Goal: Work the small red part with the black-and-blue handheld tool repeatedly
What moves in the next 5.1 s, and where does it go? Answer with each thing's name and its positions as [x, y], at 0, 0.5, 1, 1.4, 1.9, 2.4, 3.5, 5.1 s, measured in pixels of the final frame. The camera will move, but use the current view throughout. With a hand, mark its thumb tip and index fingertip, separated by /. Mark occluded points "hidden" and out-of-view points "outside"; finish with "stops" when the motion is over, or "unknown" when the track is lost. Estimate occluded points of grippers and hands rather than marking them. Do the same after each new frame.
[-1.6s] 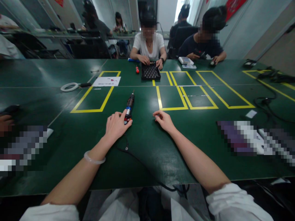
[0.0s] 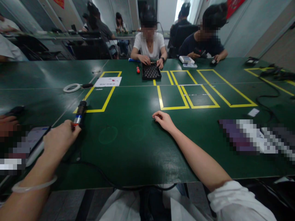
small red part: [74, 125] [144, 113] [150, 117] [151, 117] [150, 117] [150, 117] [150, 118] [149, 119]
left hand: [81, 126]/[74, 127] [144, 113]/[146, 112] [148, 115]/[150, 115] [151, 118]/[150, 118] stops
right hand: [156, 117]/[153, 117] [155, 118]/[152, 117] [152, 120]/[152, 118] [152, 120]/[151, 118] [151, 118]/[152, 118] [151, 120]/[151, 117] stops

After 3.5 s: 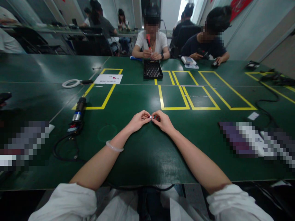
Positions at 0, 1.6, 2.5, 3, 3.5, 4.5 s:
black-and-blue electric screwdriver: [78, 115] hidden [140, 109] [147, 108] [146, 108] [141, 107]
small red part: [151, 117] [149, 118] [152, 116] [152, 116] [152, 116] [139, 117]

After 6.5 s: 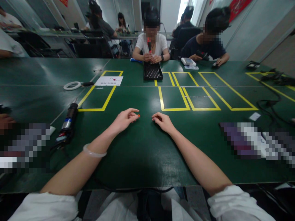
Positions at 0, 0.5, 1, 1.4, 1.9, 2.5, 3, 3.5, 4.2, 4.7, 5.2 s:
small red part: [139, 116] [151, 118] stops
left hand: [139, 117]/[139, 113] [151, 116]/[151, 117] [151, 121]/[150, 118] [152, 121]/[150, 118] [152, 121]/[150, 118] [152, 121]/[149, 117] [152, 122]/[149, 117] [153, 121]/[150, 118] [152, 120]/[150, 118] [114, 122]/[113, 115] [74, 136]/[69, 125]

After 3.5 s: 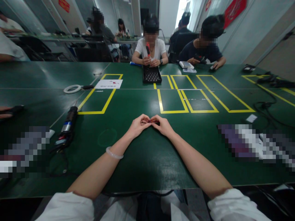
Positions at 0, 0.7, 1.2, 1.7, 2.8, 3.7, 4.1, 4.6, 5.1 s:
black-and-blue electric screwdriver: [68, 125] [68, 125] [68, 125] [69, 126] [148, 110] [148, 110] [148, 110] [139, 111] [88, 121]
small red part: [151, 122] [151, 121] [150, 122] [151, 122] [154, 119] [152, 119] [151, 119] [137, 119] [86, 130]
left hand: [152, 124]/[149, 121] [151, 123]/[150, 121] [114, 126]/[113, 118] [74, 140]/[69, 128] [151, 126]/[149, 112] [152, 125]/[149, 112] [153, 119]/[148, 110] [141, 121]/[138, 111] [93, 131]/[86, 123]

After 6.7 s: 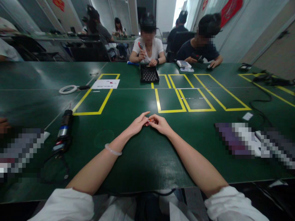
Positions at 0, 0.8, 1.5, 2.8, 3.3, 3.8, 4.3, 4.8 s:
black-and-blue electric screwdriver: [64, 130] [64, 130] [64, 130] [64, 130] [64, 130] [79, 125] [92, 122] [140, 111]
left hand: [149, 118]/[150, 113] [149, 123]/[148, 120] [149, 123]/[147, 120] [149, 123]/[148, 121] [128, 133]/[130, 123] unknown

